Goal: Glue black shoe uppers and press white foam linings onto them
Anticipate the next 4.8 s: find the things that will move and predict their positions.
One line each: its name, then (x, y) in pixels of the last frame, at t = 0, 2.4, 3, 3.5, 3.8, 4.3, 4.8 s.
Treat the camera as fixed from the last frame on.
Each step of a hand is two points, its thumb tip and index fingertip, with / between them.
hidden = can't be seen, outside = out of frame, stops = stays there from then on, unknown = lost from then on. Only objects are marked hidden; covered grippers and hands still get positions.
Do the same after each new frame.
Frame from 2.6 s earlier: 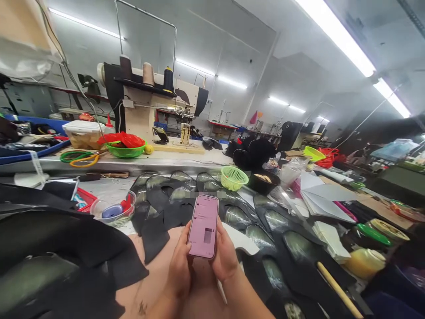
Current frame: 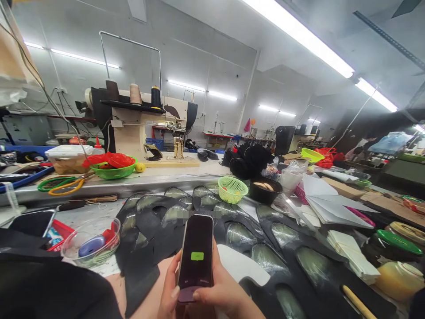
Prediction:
left hand: (182, 277)/(181, 253) (183, 277)/(183, 252) (185, 277)/(184, 253) (186, 277)/(184, 251) (188, 279)/(188, 251) (192, 282)/(190, 252) (197, 285)/(189, 252)
right hand: (195, 303)/(203, 232) (197, 302)/(201, 234) (194, 302)/(204, 232) (210, 256)/(207, 228) (213, 250)/(208, 228) (208, 265)/(207, 233) (215, 247)/(209, 229)

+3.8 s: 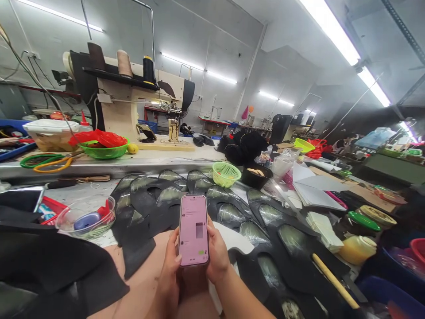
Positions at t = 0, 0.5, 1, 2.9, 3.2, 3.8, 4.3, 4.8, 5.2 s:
smartphone: (194, 230) (195, 231) (195, 229) (182, 252) (128, 186) (76, 219) stops
stack of white foam linings: (230, 237) (230, 237) (230, 237) (230, 237) (230, 237) (230, 237) (219, 242) (212, 239) (214, 243)
left hand: (180, 249)/(180, 227) (184, 251)/(182, 227) (189, 253)/(181, 227) (164, 247)/(178, 240) (157, 244)/(172, 247) unknown
right hand: (204, 225)/(200, 207) (199, 237)/(199, 211) (206, 222)/(201, 208) (195, 207)/(188, 219) (157, 159)/(143, 162) (98, 187)/(91, 184) (251, 269)/(242, 262) (222, 233)/(222, 226) (226, 236)/(221, 233)

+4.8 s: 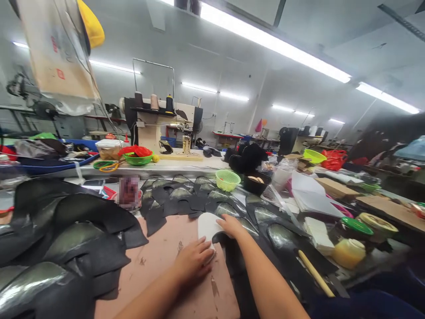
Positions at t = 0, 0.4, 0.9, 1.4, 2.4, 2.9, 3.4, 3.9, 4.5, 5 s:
stack of white foam linings: (210, 225) (210, 227) (212, 231) (214, 234) (211, 232) (210, 229) (211, 230) (208, 230) (212, 230) (212, 233)
black shoe upper: hidden (182, 202) (182, 202) (182, 203) (183, 202) (163, 216) (160, 270) (166, 263) (157, 258) (157, 258)
left hand: (208, 266)/(216, 255) (201, 246)/(205, 242) (180, 218)/(179, 212) (178, 200)/(174, 197) (182, 191)/(180, 190) (138, 259)/(140, 242) outside/(159, 315) (186, 271)/(183, 263) (212, 227)/(206, 219) (211, 225)/(208, 216)
right hand: (217, 221)/(219, 218) (219, 222)/(217, 222) (224, 227)/(222, 222) (225, 232)/(220, 227) (221, 225)/(215, 218) (220, 226)/(215, 220) (219, 222)/(217, 213) (218, 223)/(210, 214) (218, 223)/(212, 215) (215, 222)/(207, 217)

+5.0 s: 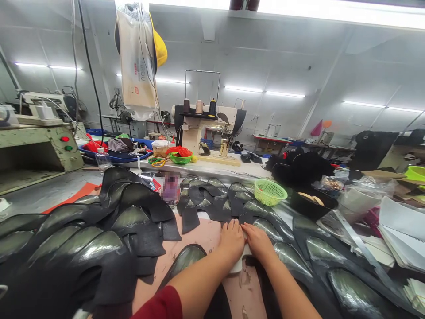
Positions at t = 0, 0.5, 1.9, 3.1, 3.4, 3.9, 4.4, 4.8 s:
stack of white foam linings: (245, 245) (244, 246) (247, 229) (251, 242) stops
white foam lining: hidden hidden (246, 222) outside (192, 288) (195, 265) (196, 266) (199, 264)
left hand: (244, 236)/(242, 225) (241, 237)/(242, 228) (237, 224)/(243, 214) (208, 312)/(208, 306) (179, 287)/(184, 260) (182, 267)/(188, 261) stops
right hand: (249, 233)/(240, 226) (247, 231)/(240, 225) (250, 230)/(255, 228) (222, 283)/(211, 269) (204, 303)/(202, 270) (208, 271)/(201, 261) (208, 270)/(201, 260) (222, 291)/(217, 281)

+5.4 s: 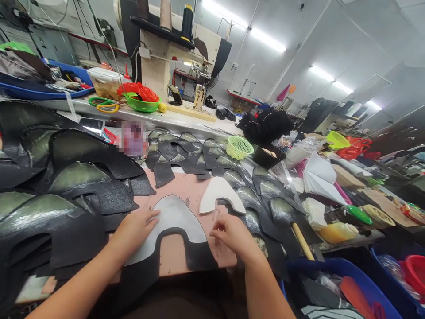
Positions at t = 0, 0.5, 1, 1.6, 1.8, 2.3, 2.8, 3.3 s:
white foam lining: (173, 214) (161, 217) (163, 219) (169, 218) (169, 220) (167, 221) (168, 217) (170, 212)
black shoe upper: (173, 231) (155, 261) (148, 272) (149, 276) (175, 241) (181, 243) (149, 272) (170, 238)
left hand: (155, 218)/(159, 212) (142, 235)/(149, 230) (162, 236)/(166, 216) outside/(134, 285) outside/(134, 288) outside/(133, 292) outside/(129, 294) (171, 217)/(176, 216)
right hand: (209, 231)/(208, 233) (152, 224)/(152, 205) (164, 218)/(156, 206) (143, 253)/(148, 225) (134, 269)/(132, 270) (137, 265)/(136, 268) (158, 222)/(152, 229) (176, 207)/(171, 210)

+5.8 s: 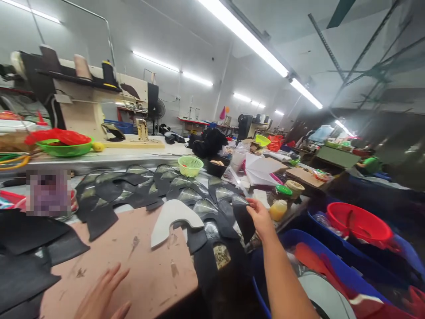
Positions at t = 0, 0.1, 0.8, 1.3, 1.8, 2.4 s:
black shoe upper: (243, 215) (201, 229) (115, 283) (123, 274) (120, 283) (116, 291)
right hand: (243, 208)/(240, 201) (209, 231)/(204, 221) (125, 311)/(121, 307) outside outside outside

